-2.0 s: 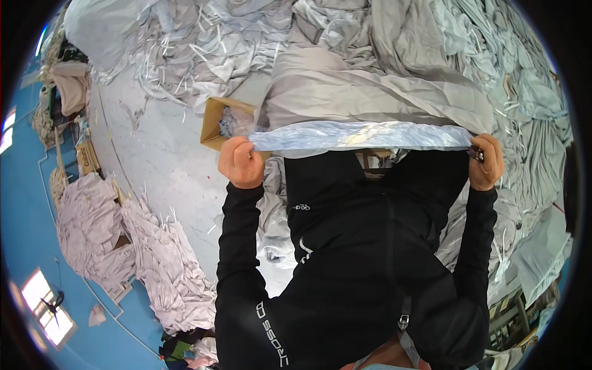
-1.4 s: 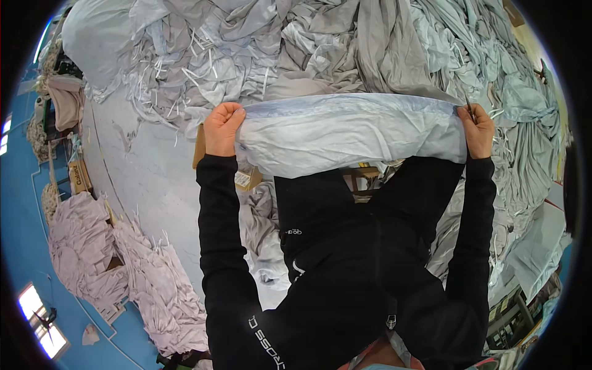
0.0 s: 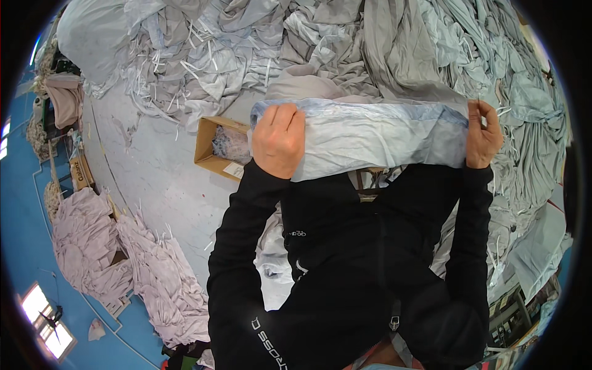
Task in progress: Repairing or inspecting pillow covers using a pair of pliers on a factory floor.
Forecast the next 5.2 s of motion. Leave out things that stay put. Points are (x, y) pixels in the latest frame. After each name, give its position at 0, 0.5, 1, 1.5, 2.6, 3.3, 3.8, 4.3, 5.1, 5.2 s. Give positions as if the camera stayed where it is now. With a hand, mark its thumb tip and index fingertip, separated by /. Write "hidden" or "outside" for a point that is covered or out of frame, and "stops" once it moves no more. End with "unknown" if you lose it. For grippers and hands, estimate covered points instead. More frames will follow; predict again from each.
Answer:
grey and light blue fabric cover: (370, 128) (397, 120) (392, 118) (392, 118) (327, 122) (325, 121) (383, 129) (423, 121) (435, 123) (437, 122)
small black thread snips: (482, 117) (331, 119) (300, 119) (299, 118) (375, 99) (418, 101) (476, 144) (488, 143) stops
left hand: (299, 120)/(301, 114) (284, 117)/(283, 120) (280, 120)/(282, 122) (284, 121)/(286, 122) (255, 113)/(259, 110) (222, 116)/(225, 119) (283, 101)/(279, 86) (412, 111)/(406, 111) (428, 115)/(429, 118) (424, 111)/(425, 115)
right hand: (468, 103)/(471, 102) (332, 131)/(332, 112) (313, 130)/(307, 108) (313, 129)/(307, 112) (379, 106)/(379, 95) (421, 105)/(421, 96) (466, 144)/(479, 140) (483, 139)/(487, 137) (480, 130)/(482, 129) (476, 132)/(481, 128)

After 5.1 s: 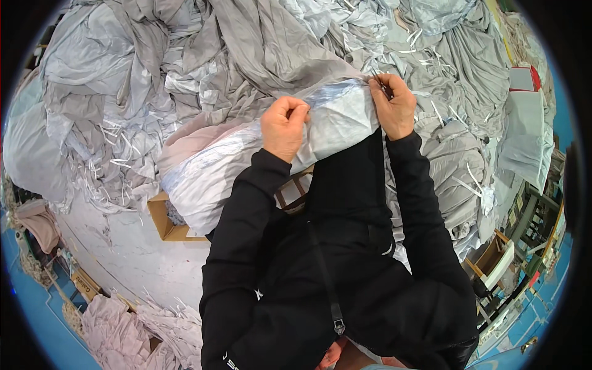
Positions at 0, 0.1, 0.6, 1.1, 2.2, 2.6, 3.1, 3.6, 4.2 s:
grey and light blue fabric cover: (319, 106) (317, 107) (276, 131) (280, 129) (254, 149) (277, 131) (270, 137) (259, 129) (257, 130)
small black thread snips: (385, 88) (380, 93) (334, 115) (350, 97) (351, 93) (347, 95) (320, 114) (273, 144) (276, 140)
left hand: (304, 106)/(306, 109) (294, 107)/(298, 109) (206, 146)/(211, 148) (237, 139)/(224, 119) (171, 197)/(168, 191) (268, 136)/(257, 127) (250, 139)/(249, 144) (256, 145)/(253, 149) (242, 148)/(241, 152)
right hand: (372, 82)/(376, 78) (365, 89)/(370, 81) (334, 122)/(335, 104) (337, 102)/(344, 87) (340, 94)/(347, 82) (336, 95)/(345, 83) (318, 123)/(319, 104) (281, 152)/(277, 133) (284, 145)/(281, 132)

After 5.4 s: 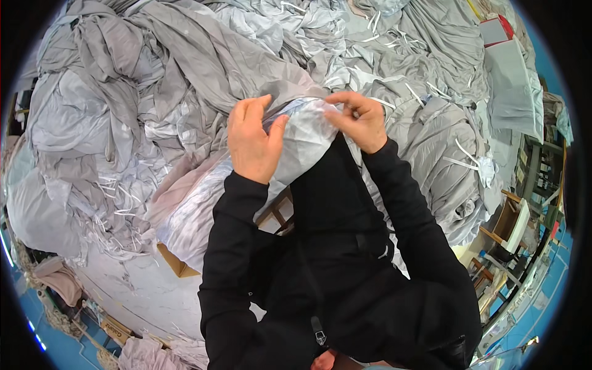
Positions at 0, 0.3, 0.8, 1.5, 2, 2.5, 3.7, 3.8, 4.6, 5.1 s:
grey and light blue fabric cover: (291, 129) (247, 152) (265, 142) (268, 125) (293, 142) (280, 170) (255, 195) (257, 184) (264, 178) (262, 186)
small black thread snips: (344, 111) (338, 124) (326, 176) (331, 92) (441, 116) (429, 122) (362, 189) (353, 201) (360, 208) (350, 206)
left hand: (282, 120)/(271, 101) (304, 122)/(308, 104) (274, 188)/(277, 180) (265, 152)/(251, 139) (225, 210)/(229, 210) (261, 241)/(266, 245) (146, 306)/(145, 304) (160, 293)/(160, 288) (331, 200)/(322, 198) (322, 200)/(319, 202)
right hand: (326, 113)/(326, 100) (321, 123)/(327, 121) (315, 175)/(308, 168) (327, 92)/(328, 82) (429, 105)/(434, 100) (417, 119)/(421, 113) (365, 184)/(358, 182) (357, 193)/(349, 191) (361, 201)/(356, 198) (347, 211)/(346, 194)

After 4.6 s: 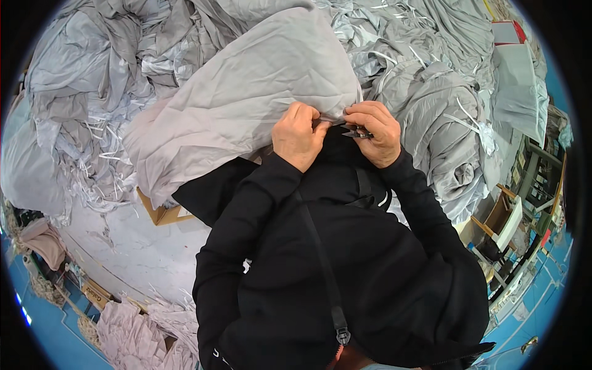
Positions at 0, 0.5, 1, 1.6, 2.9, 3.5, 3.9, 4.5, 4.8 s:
grey and light blue fabric cover: (254, 92) (252, 98) (246, 104) (244, 105) (259, 91) (264, 78) (258, 77) (259, 60) (274, 38)
small black thread snips: (356, 131) (345, 121) (332, 123) (330, 118) (383, 72) (365, 54) (369, 48) (357, 76) (334, 72)
left hand: (325, 124)/(315, 118) (314, 120)/(311, 121) (312, 130)/(308, 131) (307, 132)/(305, 133) (225, 151)/(230, 135) (214, 112)/(223, 115) (218, 108)/(225, 118) (321, 86)/(322, 58) (298, 101)/(304, 83)
right hand: (357, 126)/(351, 116) (342, 128)/(341, 106) (339, 130)/(336, 111) (337, 124)/(334, 110) (374, 76)/(366, 69) (349, 63)/(348, 59) (354, 55)/(352, 56) (339, 72)/(344, 76) (313, 69)/(320, 59)

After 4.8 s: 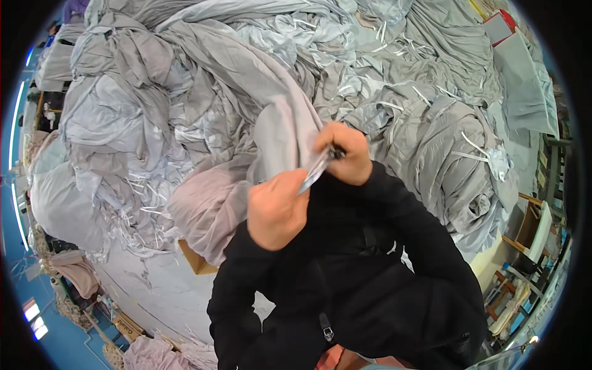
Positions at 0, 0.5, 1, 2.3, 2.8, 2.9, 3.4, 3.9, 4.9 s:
grey and light blue fabric cover: (282, 129) (190, 238) (313, 212) (190, 111) (284, 72) (361, 70) (304, 145) (257, 184) (280, 180)
small black thread snips: (335, 152) (444, 85) hidden hidden hidden hidden hidden (302, 187) (438, 114)
left hand: (304, 188)/(305, 176) outside outside (245, 228)/(248, 209) (326, 288)/(330, 279) (365, 293)/(368, 288) (176, 240)/(162, 228) (248, 191)/(246, 176) (183, 228)/(184, 233)
right hand: (318, 151)/(321, 143) outside (511, 38)/(509, 21) (186, 43)/(185, 40) unknown

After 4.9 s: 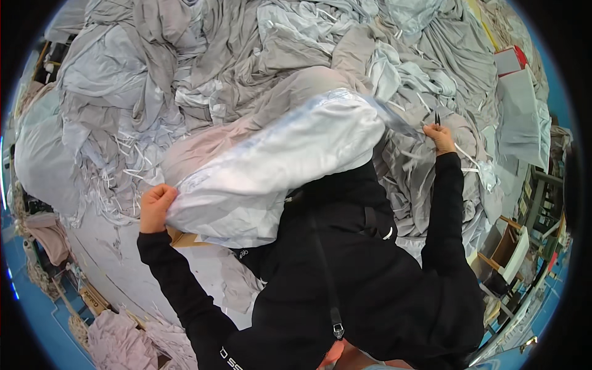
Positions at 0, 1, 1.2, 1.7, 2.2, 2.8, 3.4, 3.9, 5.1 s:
grey and light blue fabric cover: (282, 153) (263, 164) (264, 161) (265, 160) (280, 158) (278, 154) (272, 156) (247, 181) (243, 145)
small black thread snips: (438, 120) (372, 80) (377, 68) (380, 60) (365, 73) (357, 79) (364, 80) (216, 167) (246, 170)
left hand: (172, 190)/(172, 196) (171, 197)/(173, 198) (180, 192)/(181, 195) (181, 190)/(182, 192) (186, 178)/(180, 173) (219, 167)/(215, 164) (198, 176)/(197, 180) (192, 177)/(191, 180) (160, 199)/(149, 192)
right hand: (424, 127)/(425, 125) (360, 90)/(361, 88) (365, 77)/(367, 77) (368, 69)/(372, 71) (354, 80)/(359, 82) (348, 84)/(354, 86) (352, 83)/(355, 84) (227, 167)/(216, 156) (243, 175)/(235, 162)

